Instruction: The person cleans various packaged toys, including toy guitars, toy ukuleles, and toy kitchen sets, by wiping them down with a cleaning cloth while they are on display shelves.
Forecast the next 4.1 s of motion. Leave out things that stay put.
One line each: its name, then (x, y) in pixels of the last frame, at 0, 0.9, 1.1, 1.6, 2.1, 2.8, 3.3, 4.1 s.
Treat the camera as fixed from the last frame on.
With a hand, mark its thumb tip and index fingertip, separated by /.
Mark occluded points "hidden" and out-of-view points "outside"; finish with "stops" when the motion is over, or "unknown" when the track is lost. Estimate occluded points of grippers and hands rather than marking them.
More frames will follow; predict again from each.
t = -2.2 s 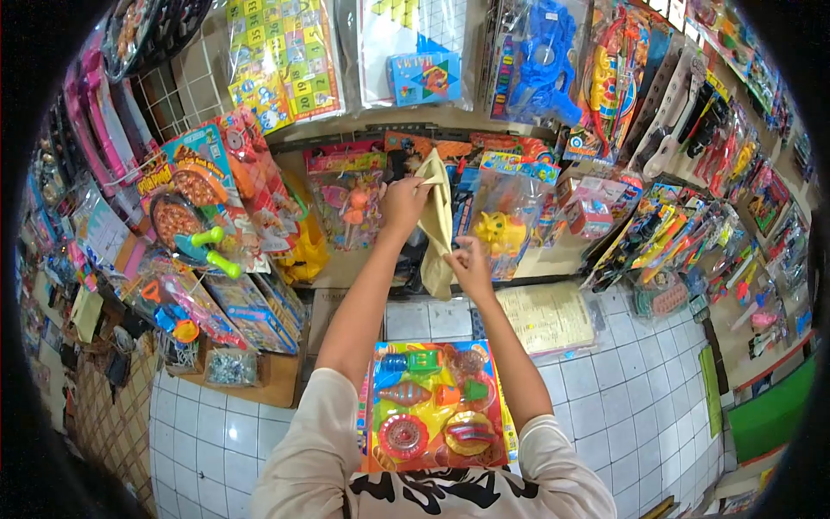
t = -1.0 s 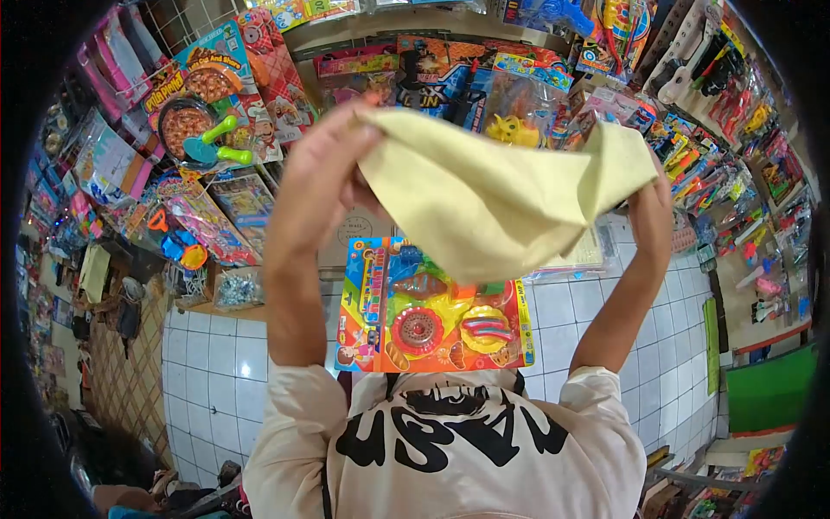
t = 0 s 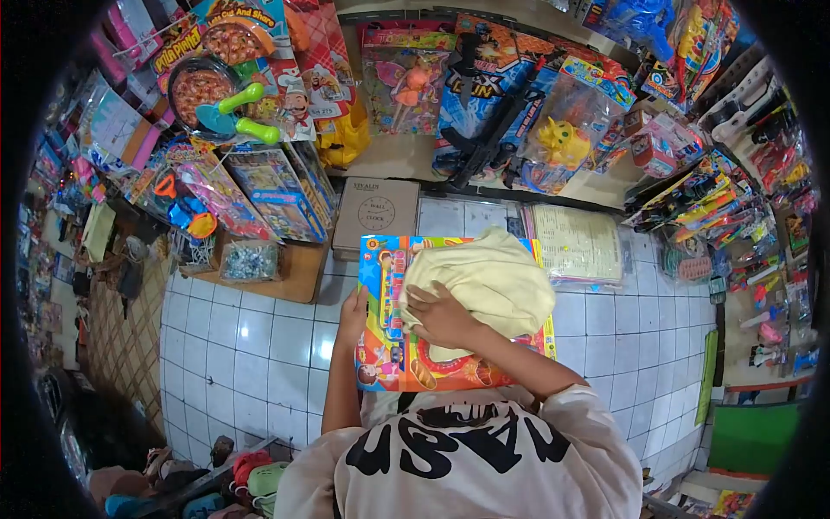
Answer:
pale yellow cleaning cloth: (480, 288) (488, 296) (492, 294) (492, 296) (484, 293) (518, 308) (487, 287) (510, 301)
colorful packaged toy kitchen set: (454, 314) (458, 314) (458, 312) (462, 315) (460, 312) (462, 312) (460, 315) (476, 323)
left hand: (365, 287)/(372, 288) (390, 298)/(381, 276) (393, 296)/(384, 274) (393, 298)/(385, 278) (390, 295)/(385, 277) (395, 296)/(388, 277) (393, 297)/(386, 278) (413, 296)/(409, 278)
right hand: (414, 329)/(410, 308) (448, 320)/(431, 310) (471, 313)/(452, 298) (446, 340)/(437, 327) (424, 343)/(423, 321) (540, 304)/(530, 281) (429, 320)/(416, 294) (453, 323)/(436, 303)

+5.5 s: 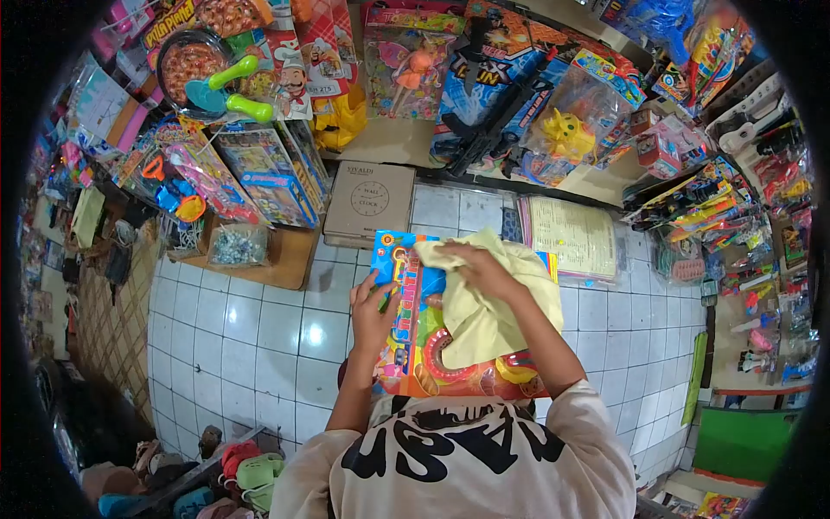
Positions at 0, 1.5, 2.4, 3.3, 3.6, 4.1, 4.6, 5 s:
right hand: (460, 273)/(439, 248) (449, 294)/(449, 280) (471, 271)/(465, 271) (460, 277)/(455, 279) (509, 271)/(498, 246) (450, 293)/(454, 285) (444, 301)/(437, 282) (474, 260)/(468, 260)

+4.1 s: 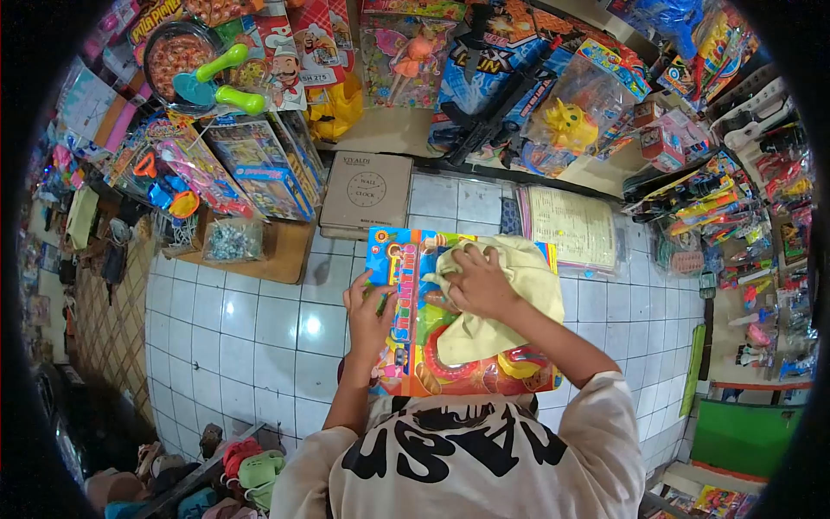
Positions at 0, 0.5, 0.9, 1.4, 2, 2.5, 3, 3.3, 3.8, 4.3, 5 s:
right hand: (452, 289)/(455, 280) (446, 298)/(439, 277) (477, 255)/(471, 255) (452, 270)/(450, 274) (449, 288)/(452, 249) (474, 251)/(468, 232) (507, 241)/(508, 216) (487, 250)/(491, 216) (457, 251)/(454, 229) (466, 276)/(459, 245) (458, 273)/(458, 243)

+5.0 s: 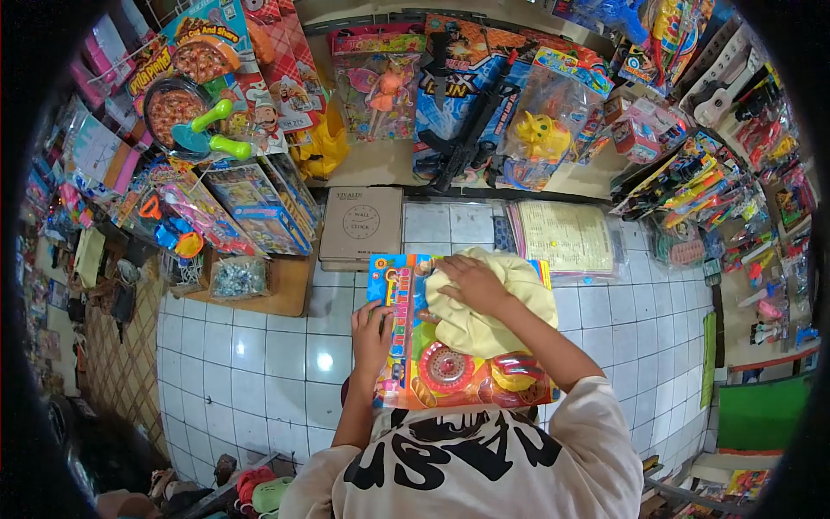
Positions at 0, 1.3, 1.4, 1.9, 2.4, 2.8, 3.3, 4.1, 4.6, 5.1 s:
pale yellow cleaning cloth: (493, 301) (520, 284) (513, 282) (518, 288) (600, 310) (520, 302) (530, 306) (526, 295) (526, 296) (539, 300)
right hand: (442, 289)/(441, 261) (511, 301)/(503, 278) (528, 281)/(523, 260) (491, 296)/(491, 280) (660, 327)/(643, 301) (528, 281)/(529, 256) (532, 287)/(529, 273) (505, 296)/(502, 274) (502, 279)/(508, 263) (547, 272)/(556, 257)

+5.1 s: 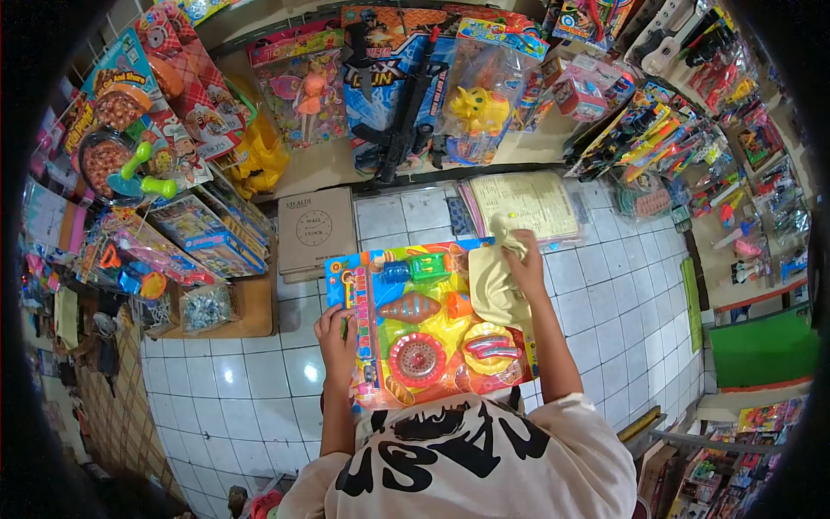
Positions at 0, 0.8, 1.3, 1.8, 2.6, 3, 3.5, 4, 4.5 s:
pale yellow cleaning cloth: (499, 279) (514, 295) (499, 304) (488, 312) (489, 301) (474, 298) (485, 302) stops
right hand: (502, 249)/(510, 232) (529, 266)/(526, 274) (485, 286)/(497, 291) (447, 339)/(440, 309) (436, 326)/(435, 302) (456, 288)/(452, 280) (436, 324)/(440, 301) (486, 302)/(482, 297) (442, 311)/(447, 296)

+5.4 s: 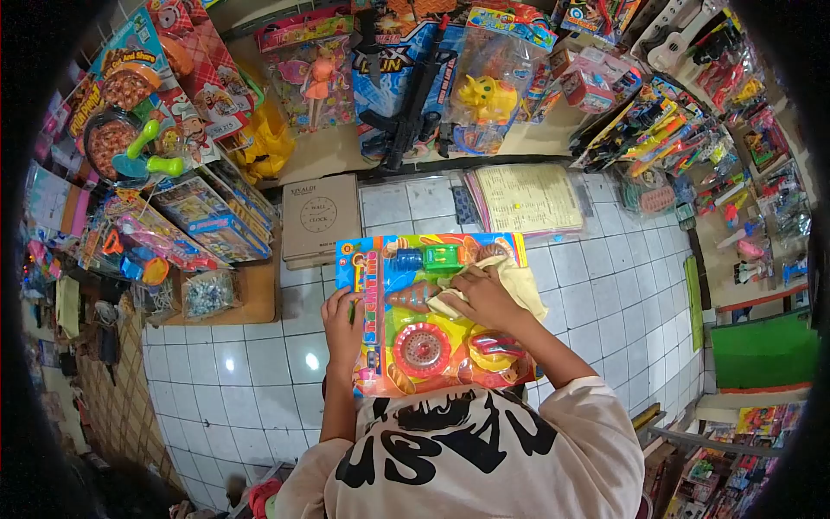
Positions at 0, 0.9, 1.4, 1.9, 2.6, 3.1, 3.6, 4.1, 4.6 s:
pale yellow cleaning cloth: (498, 289) (496, 296) (495, 300) (489, 292) (498, 296) (537, 275) (545, 319) (480, 318) (485, 314)
colorful packaged toy kitchen set: (437, 314) (436, 314) (436, 313) (438, 314) (439, 315) (435, 312) (417, 291) stops
right hand: (446, 299)/(452, 284) (460, 315)/(462, 306) (447, 324)/(451, 302) (469, 306)/(467, 297) (457, 324)/(462, 316) (585, 253)/(568, 236) (581, 285)/(565, 251) (452, 340)/(451, 312) (456, 319)/(460, 299)

